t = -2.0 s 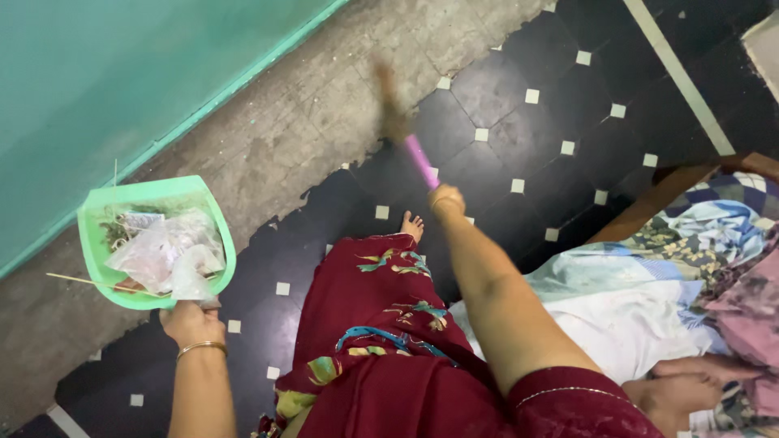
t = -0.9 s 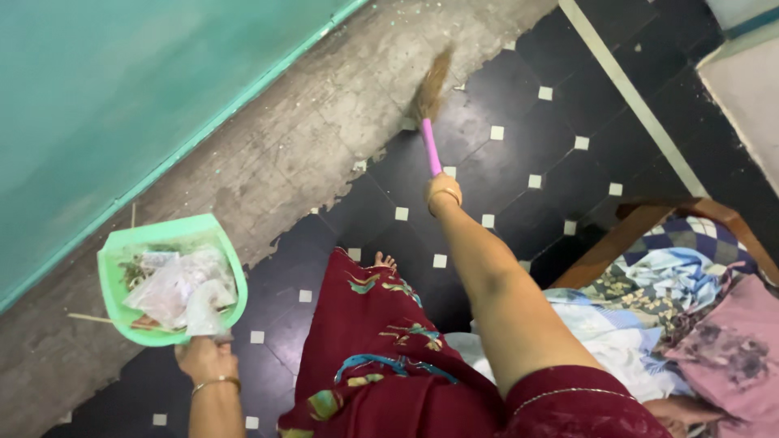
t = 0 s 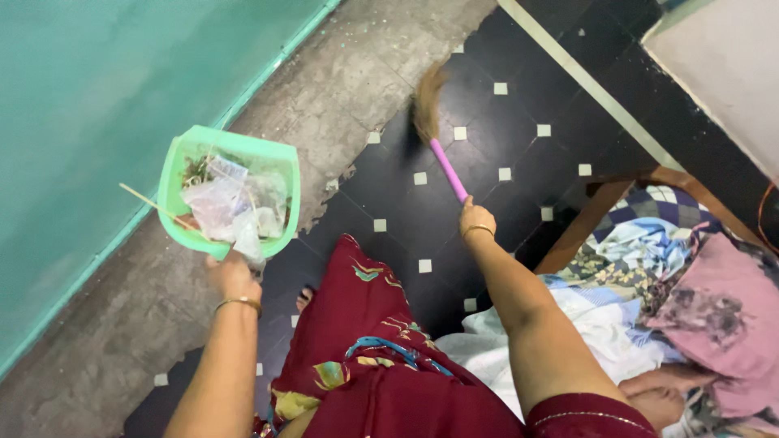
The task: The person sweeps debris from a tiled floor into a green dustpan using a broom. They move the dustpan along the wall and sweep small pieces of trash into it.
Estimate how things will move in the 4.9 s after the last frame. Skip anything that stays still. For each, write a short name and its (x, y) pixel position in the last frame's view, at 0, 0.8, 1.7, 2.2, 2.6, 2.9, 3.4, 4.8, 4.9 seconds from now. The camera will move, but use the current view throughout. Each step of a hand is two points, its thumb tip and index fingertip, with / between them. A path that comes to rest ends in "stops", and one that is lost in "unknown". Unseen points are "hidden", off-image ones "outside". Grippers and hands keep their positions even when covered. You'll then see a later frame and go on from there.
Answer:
green dustpan with trash: (229, 192) (305, 167) (246, 204) (224, 196) (210, 239) (216, 212) (228, 206) (270, 195) (275, 194)
grass broom with pink handle: (436, 145) (445, 161) (406, 131) (322, 213) (377, 144) (314, 243) (369, 176) (367, 195) (371, 184)
left hand: (233, 246)/(225, 240) (299, 212)/(285, 211) (257, 245)/(247, 242) (229, 242)/(214, 243) (217, 281)/(206, 281) (222, 256)/(205, 257) (233, 250)/(215, 251) (258, 236)/(242, 232) (261, 234)/(245, 229)
right hand: (465, 211)/(471, 199) (483, 218)/(488, 215) (439, 181)/(442, 178) (373, 224)/(382, 206) (399, 198)/(407, 199) (377, 268)/(384, 256) (411, 233)/(422, 224) (396, 251)/(407, 246) (386, 247)/(399, 241)

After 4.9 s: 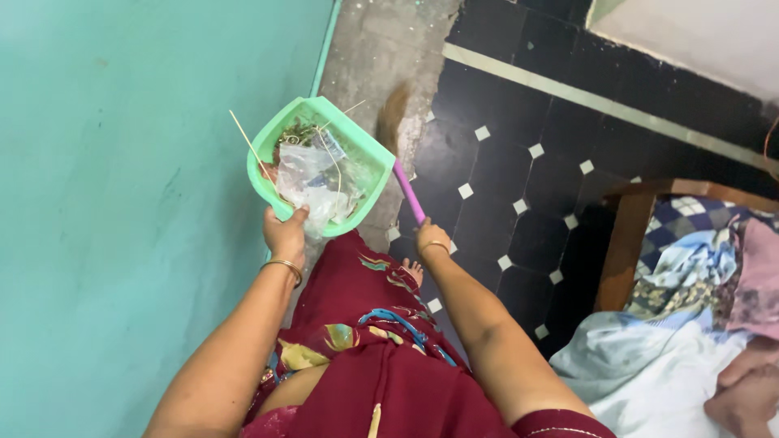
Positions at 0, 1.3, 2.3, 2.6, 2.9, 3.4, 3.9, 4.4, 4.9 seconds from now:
green dustpan with trash: (319, 168) (321, 156) (329, 159) (333, 157) (336, 159) (356, 162) (373, 157) (380, 166) (398, 143)
grass broom with pink handle: (398, 168) (459, 264) (453, 269) (429, 170) (503, 201) (499, 294) (483, 222) (493, 267) (545, 239)
left hand: (307, 206)/(291, 203) (304, 197)/(290, 190) (312, 199)/(299, 192) (315, 197)/(302, 192) (317, 202)/(307, 194) (335, 201)/(323, 192) (348, 200)/(340, 188) (359, 202)/(346, 190) (372, 183)/(361, 168)
right hand: (417, 227)/(427, 222) (425, 231)/(417, 240) (424, 241)/(416, 248) (420, 231)/(421, 240) (467, 266)/(470, 273) (472, 277)/(472, 282) (479, 310)/(488, 311) (466, 323)/(471, 324) (501, 302)/(504, 308)

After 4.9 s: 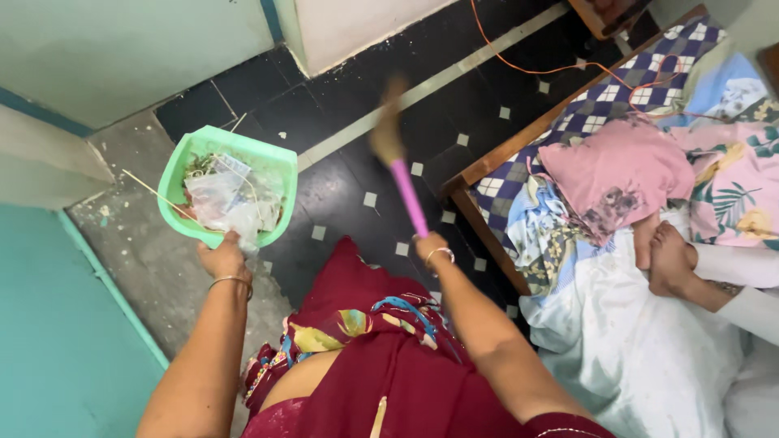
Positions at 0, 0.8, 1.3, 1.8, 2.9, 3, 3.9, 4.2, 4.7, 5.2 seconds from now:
green dustpan with trash: (228, 189) (197, 204) (194, 200) (196, 192) (186, 176) (195, 167) (203, 197) (198, 203) (189, 225) (177, 271)
grass broom with pink handle: (398, 165) (349, 187) (485, 176) (396, 182) (517, 146) (534, 156) (550, 57) (514, 71) (378, 141) (356, 140)
left hand: (236, 233)/(218, 231) (217, 242)/(200, 245) (218, 236)/(197, 236) (219, 228)/(195, 228) (219, 208)/(201, 213) (228, 204)/(210, 206) (243, 231)/(223, 231) (238, 234)/(220, 234) (232, 255)/(214, 261) (223, 286)/(212, 295)
right hand: (416, 233)/(425, 237) (425, 227)/(428, 221) (468, 217)/(473, 217) (452, 236)/(456, 229) (500, 199)/(505, 207) (507, 189)/(510, 197) (556, 100)/(564, 105) (532, 119)/(538, 114) (452, 168)/(447, 160) (425, 165)/(424, 160)

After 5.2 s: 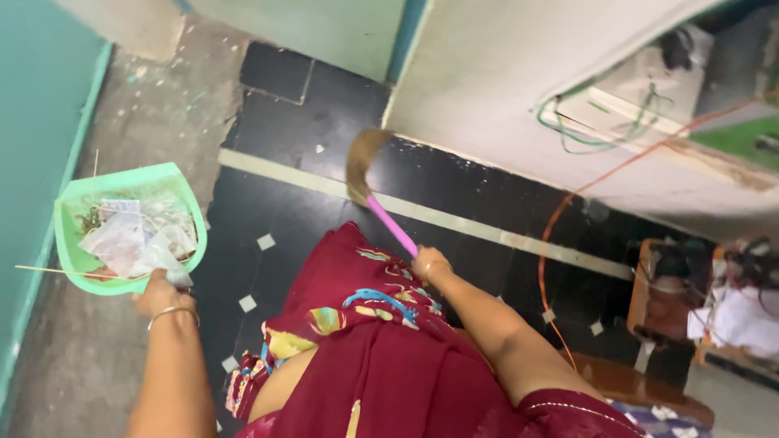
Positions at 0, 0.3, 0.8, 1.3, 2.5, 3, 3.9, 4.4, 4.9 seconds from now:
green dustpan with trash: (130, 229) (127, 259) (146, 274) (93, 296) (92, 313) (101, 298) (111, 275) (117, 266) (109, 274)
grass broom with pink handle: (371, 202) (335, 170) (404, 134) (347, 113) (332, 79) (288, 59) outside outside (294, 12)
left hand: (163, 267)/(148, 268) (168, 290)/(151, 294) (189, 298)/(175, 303) (144, 315)/(130, 323) (147, 327)/(130, 336) (150, 321)/(134, 326) (151, 298)/(135, 309) (155, 293)/(135, 303) (150, 301)/(136, 308)
right hand: (417, 261)/(419, 254) (406, 214)/(410, 207) (422, 175)/(426, 183) (362, 151)/(363, 157) (364, 131)/(364, 126) (302, 98)/(305, 105) (244, 92)/(254, 69) (325, 83)/(336, 59) (365, 113)/(372, 97)

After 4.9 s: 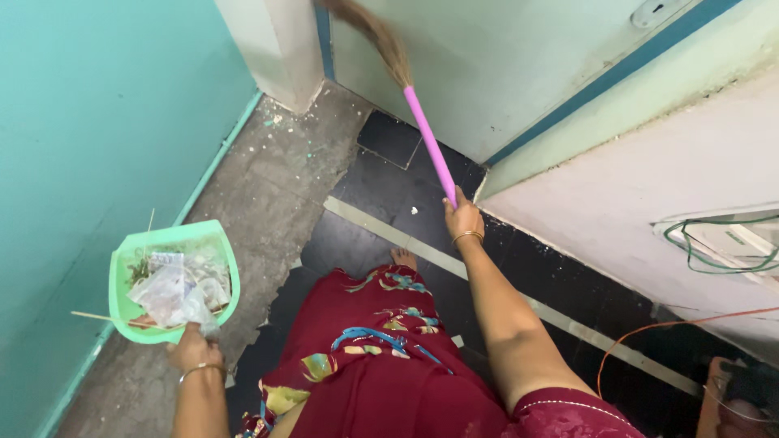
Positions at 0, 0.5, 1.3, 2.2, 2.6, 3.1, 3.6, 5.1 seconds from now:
green dustpan with trash: (173, 281) (171, 274) (171, 278) (157, 315) (151, 320) (128, 335) (153, 318) (152, 341)
grass broom with pink handle: (410, 94) (426, 157) (423, 178) (406, 190) (388, 220) (412, 198) (362, 260) (351, 225)
left hand: (197, 316)/(183, 317) (194, 311)/(179, 312) (192, 317)/(178, 324) (185, 352)/(172, 353) (179, 353)/(166, 354) (158, 367)/(140, 375) (179, 352)/(164, 357) (180, 370)/(164, 378)
right hand: (445, 200)/(457, 186) (447, 218)/(455, 215) (452, 239)/(457, 231) (449, 255)/(453, 241) (425, 266)/(429, 260) (436, 262)/(447, 258) (370, 293)/(375, 295) (397, 290)/(402, 292)

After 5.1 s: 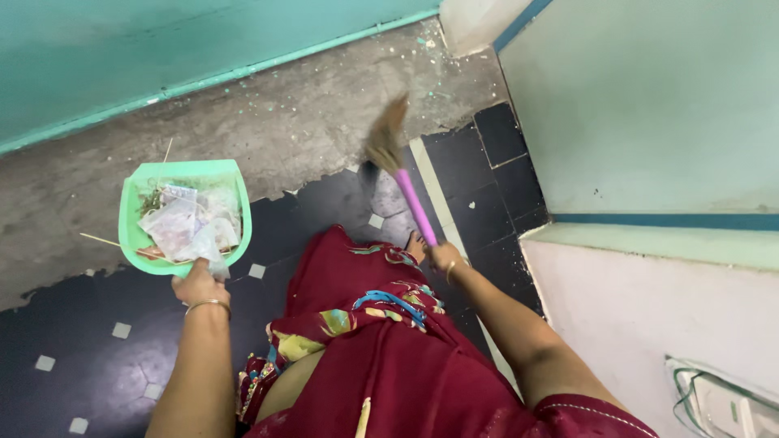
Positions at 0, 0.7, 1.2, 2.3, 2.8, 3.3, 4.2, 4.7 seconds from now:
green dustpan with trash: (185, 217) (197, 206) (196, 210) (166, 237) (175, 213) (130, 288) (158, 302) (180, 277)
grass broom with pink handle: (402, 175) (408, 176) (467, 192) (397, 117) (429, 143) (277, 244) (374, 175) (356, 240)
left hand: (204, 254)/(187, 255) (214, 247)/(195, 248) (212, 250)/(193, 252) (195, 273)/(179, 277) (197, 258)/(183, 261) (162, 324)/(145, 332) (186, 335)/(171, 346) (204, 316)/(187, 321)
right hand: (423, 253)/(427, 257) (438, 246)/(445, 242) (464, 238)/(470, 241) (441, 165)/(440, 161) (483, 233)/(487, 214) (363, 255)/(368, 247) (397, 228)/(404, 235) (425, 282)/(428, 276)

